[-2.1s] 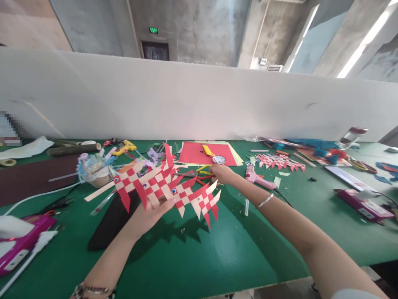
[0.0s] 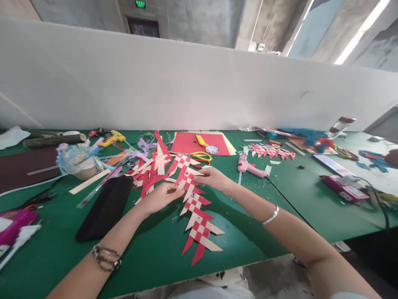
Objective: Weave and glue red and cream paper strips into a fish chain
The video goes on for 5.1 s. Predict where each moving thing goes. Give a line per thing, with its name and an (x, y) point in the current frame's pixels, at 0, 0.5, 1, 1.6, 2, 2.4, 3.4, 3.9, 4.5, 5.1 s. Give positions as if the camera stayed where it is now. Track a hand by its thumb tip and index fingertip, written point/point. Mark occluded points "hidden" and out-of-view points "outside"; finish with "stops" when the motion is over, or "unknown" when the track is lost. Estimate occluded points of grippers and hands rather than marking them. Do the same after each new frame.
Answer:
red and cream woven paper fish chain: (192, 195) (203, 169) (194, 157) (199, 170) (198, 174) (197, 174) (195, 172) (195, 172) (195, 175) (197, 177)
left hand: (187, 191)/(187, 194) (172, 186)/(172, 196) (188, 190)/(188, 186) (183, 198)/(182, 207) (188, 206)/(187, 206) (191, 211)/(193, 204) (193, 206)/(200, 200) (194, 196)/(196, 196) (191, 191)/(193, 193) (196, 205)/(194, 203)
right hand: (191, 178)/(194, 184) (206, 155)/(211, 158) (202, 140)/(204, 145) (203, 156)/(207, 160) (204, 159)/(204, 157) (200, 200)/(203, 194) (205, 199)/(202, 199) (203, 197)/(202, 195) (205, 194)/(202, 196) (208, 201)/(204, 200)

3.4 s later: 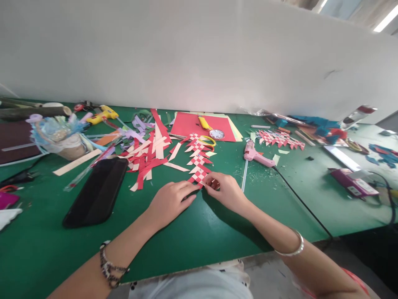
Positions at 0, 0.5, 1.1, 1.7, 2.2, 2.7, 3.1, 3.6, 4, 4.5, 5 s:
left hand: (195, 195)/(202, 188) (196, 184)/(198, 184) (194, 179)/(195, 180) (198, 194)/(197, 191) (202, 197)/(200, 199) (202, 199)/(199, 200) (201, 199)/(198, 200) (200, 199)/(198, 200) (200, 199)/(200, 200) (196, 189)/(199, 184) (207, 184)/(210, 177)
right hand: (208, 187)/(205, 187) (207, 186)/(206, 183) (209, 183)/(205, 184) (212, 190)/(209, 189) (210, 193)/(207, 195) (206, 192)/(207, 192) (207, 193)/(207, 193) (208, 191)/(209, 195) (213, 189)/(212, 193) (218, 182)/(218, 187) (221, 186)/(219, 189)

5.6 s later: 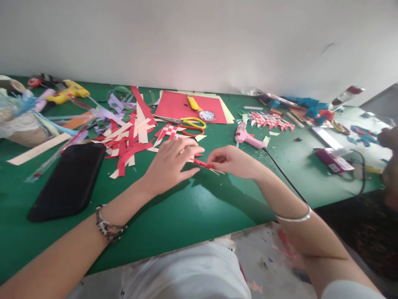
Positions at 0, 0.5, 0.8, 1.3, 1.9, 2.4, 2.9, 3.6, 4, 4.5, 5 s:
red and cream woven paper fish chain: (177, 137) (178, 139) (177, 139) (179, 147) (177, 143) stops
pink hot glue gun: (245, 136) (245, 136) (245, 136) (245, 136) (245, 136) (242, 134) (268, 146) (237, 182) (234, 189) stops
left hand: (197, 165)/(200, 154) (200, 161)/(197, 161) (200, 159)/(196, 162) (199, 176)/(200, 175) (202, 168)/(201, 170) (196, 163)/(197, 166) (198, 165)/(196, 168) (197, 166)/(196, 168) (197, 166)/(196, 170) stops
right hand: (210, 167)/(210, 170) (209, 162)/(209, 167) (207, 161)/(206, 166) (208, 175)/(207, 178) (252, 144)/(248, 135) (253, 144)/(247, 136) (260, 154)/(261, 153) (237, 184)/(237, 185) stops

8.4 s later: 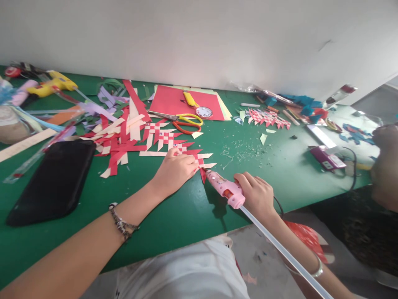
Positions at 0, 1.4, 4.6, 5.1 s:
pink hot glue gun: (227, 189) (227, 187) (246, 162) (248, 161)
right hand: (237, 180)/(236, 182) (237, 180)/(236, 183) (256, 171)/(247, 160) (222, 183)/(211, 187)

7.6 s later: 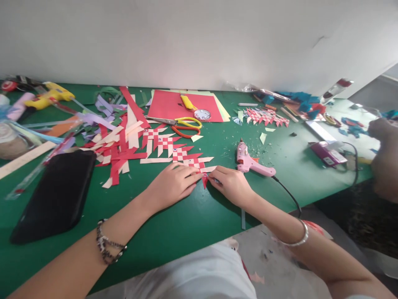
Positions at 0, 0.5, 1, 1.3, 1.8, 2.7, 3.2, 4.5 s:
left hand: (196, 183)/(202, 178) (199, 190)/(202, 180) (203, 195)/(203, 179) stops

